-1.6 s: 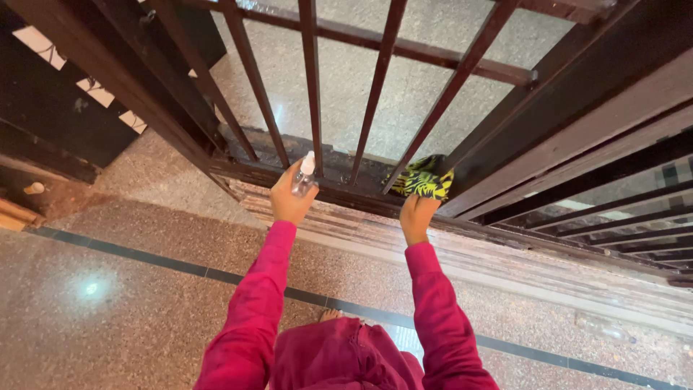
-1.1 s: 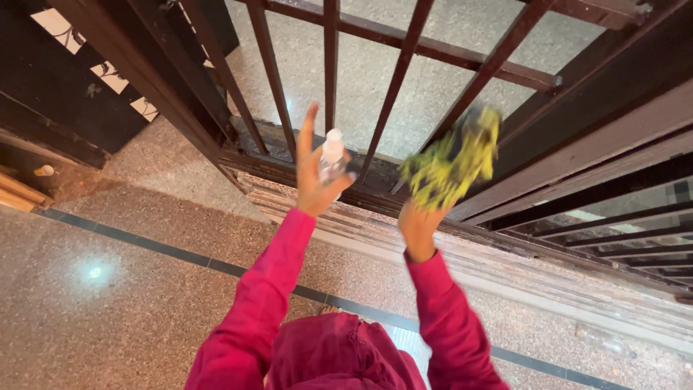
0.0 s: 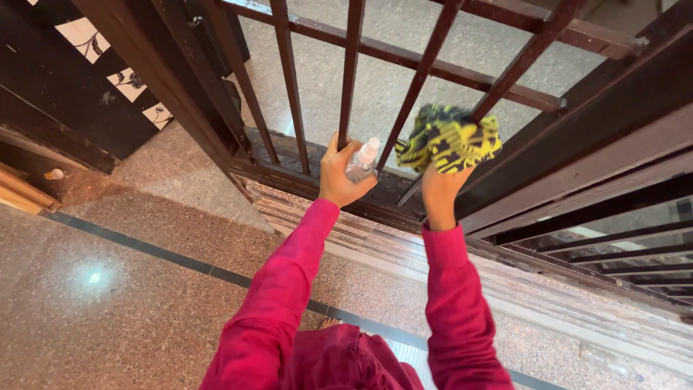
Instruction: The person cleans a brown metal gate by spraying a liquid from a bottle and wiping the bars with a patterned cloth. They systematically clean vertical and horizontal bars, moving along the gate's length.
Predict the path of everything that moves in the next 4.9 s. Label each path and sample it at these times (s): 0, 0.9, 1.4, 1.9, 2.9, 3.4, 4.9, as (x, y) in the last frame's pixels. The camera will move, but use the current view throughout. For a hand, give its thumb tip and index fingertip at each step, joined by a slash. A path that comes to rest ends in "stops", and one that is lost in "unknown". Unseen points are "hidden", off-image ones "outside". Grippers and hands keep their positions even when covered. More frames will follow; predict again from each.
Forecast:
small clear spray bottle: (363, 161) (360, 166) (361, 167) (359, 170) (358, 173) (362, 169) (325, 169)
yellow and black patterned cloth: (448, 141) (456, 133) (411, 185) (465, 147) (483, 147) (408, 197) (441, 164)
left hand: (371, 172)/(362, 149) (369, 174)/(359, 151) (370, 172)/(363, 152) (369, 174)/(363, 154) (368, 179)/(360, 159) (373, 176)/(362, 158) (335, 185)/(333, 160)
right hand: (443, 144)/(452, 131) (443, 136)/(469, 122) (401, 190)/(401, 180) (468, 163)/(489, 150) (454, 163)/(477, 151) (402, 206)/(408, 193) (404, 181)/(405, 173)

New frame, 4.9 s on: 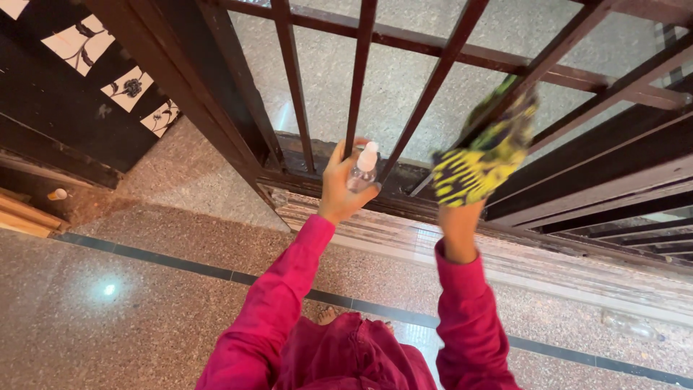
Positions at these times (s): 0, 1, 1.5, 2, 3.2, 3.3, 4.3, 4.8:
small clear spray bottle: (364, 169) (378, 170) stops
yellow and black patterned cloth: (485, 152) (525, 119) (438, 192) (482, 142) (424, 184) (421, 187) (458, 162) (443, 167)
right hand: (446, 173)/(446, 165) (561, 123)/(542, 94) (442, 196)/(457, 182) (487, 142)/(499, 129) (418, 191)/(423, 175) (414, 196)/(419, 181) (448, 172)/(474, 157) (434, 174)/(453, 158)

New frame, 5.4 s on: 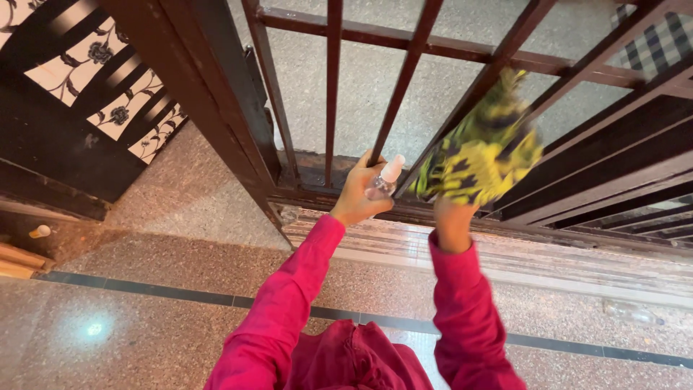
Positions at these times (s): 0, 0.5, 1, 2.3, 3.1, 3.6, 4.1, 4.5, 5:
small clear spray bottle: (384, 181) (386, 183) (386, 185) (339, 193) (328, 192) (326, 193) (328, 196) (334, 198) (331, 193)
yellow and black patterned cloth: (480, 152) (418, 212) (482, 106) (454, 118) (413, 183) (449, 137) (421, 234) (405, 153) (369, 163)
left hand: (390, 200)/(390, 183) (389, 204)/(391, 179) (391, 204)/(392, 185) (353, 208)/(348, 197) (346, 206)/(339, 196) (345, 202)/(338, 192) (347, 198)/(338, 189) (351, 202)/(344, 191) (347, 195)/(338, 184)
right hand: (451, 169)/(462, 155) (407, 219)/(401, 211) (470, 124)/(479, 106) (439, 116)/(452, 100) (403, 194)/(420, 177) (435, 141)/(441, 129) (418, 241)/(425, 229) (392, 182)/(394, 165) (361, 163)/(359, 156)

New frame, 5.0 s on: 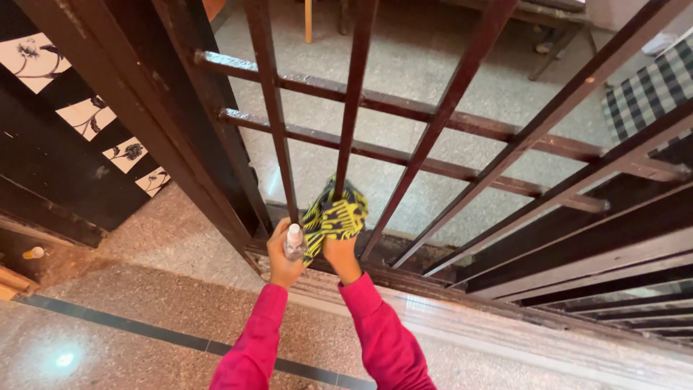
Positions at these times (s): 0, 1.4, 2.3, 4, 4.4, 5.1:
small clear spray bottle: (295, 242) (291, 233) (276, 244) (283, 230) (284, 234) (279, 238)
yellow and black patterned cloth: (335, 217) (352, 185) (349, 241) (358, 189) (346, 214) (328, 229)
left hand: (308, 245)/(302, 234) (301, 237)/(297, 220) (290, 244)/(283, 233) (289, 239)/(288, 222) stops
right hand: (327, 216)/(326, 210) (346, 180)/(351, 173) (344, 252)/(348, 238) (365, 197)/(381, 181) (343, 214)/(350, 205) (309, 239)/(315, 226)

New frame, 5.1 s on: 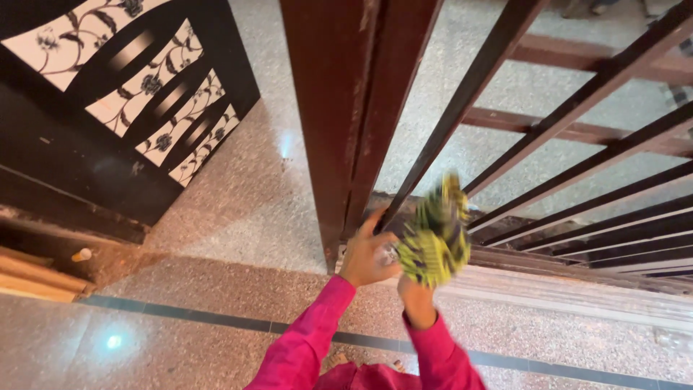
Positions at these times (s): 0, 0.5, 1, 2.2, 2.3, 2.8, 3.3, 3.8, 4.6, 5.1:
small clear spray bottle: (387, 256) (323, 314) (334, 286) (308, 279) (318, 270) (357, 287) (345, 278) (319, 285) (320, 290) (323, 295)
yellow and black patterned cloth: (435, 236) (408, 181) (386, 228) (366, 289) (369, 286) (380, 303) (358, 322) (405, 240) (375, 232) (379, 226)
left hand: (400, 260)/(397, 241) (336, 325)/(330, 303) (349, 298)/(343, 289) (334, 292)/(327, 273) (340, 282)/(329, 259) (372, 308)/(365, 275) (351, 296)/(343, 274) (335, 296)/(323, 282) (334, 302)/(326, 284) (336, 310)/(330, 292)
right hand: (413, 248)/(419, 233) (391, 184)/(391, 171) (380, 242)/(373, 234) (366, 290)/(363, 260) (385, 285)/(363, 264) (384, 273)/(377, 257) (385, 288)/(365, 293) (374, 256)/(380, 266) (345, 240)/(364, 255) (353, 239)/(367, 243)

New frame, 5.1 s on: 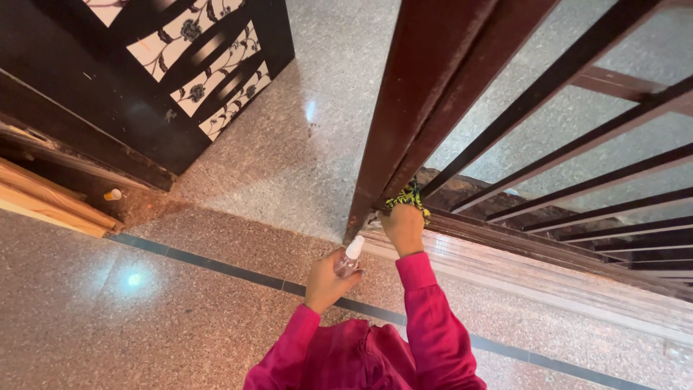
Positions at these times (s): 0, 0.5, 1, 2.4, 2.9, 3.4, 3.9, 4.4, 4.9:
small clear spray bottle: (349, 258) (345, 255) (376, 212) (341, 183) stops
yellow and black patterned cloth: (408, 200) (382, 199) (405, 237) outside (407, 137) outside (449, 87) (388, 174) outside
left hand: (361, 273)/(356, 256) (359, 273)/(352, 251) (385, 222)/(382, 205) (348, 189)/(349, 178) (347, 190)/(344, 177) stops
right hand: (380, 210)/(393, 216) (364, 217)/(368, 222) (393, 243)/(384, 249) outside (379, 154)/(390, 138) outside (414, 94)/(424, 90) (371, 192)/(380, 172) outside

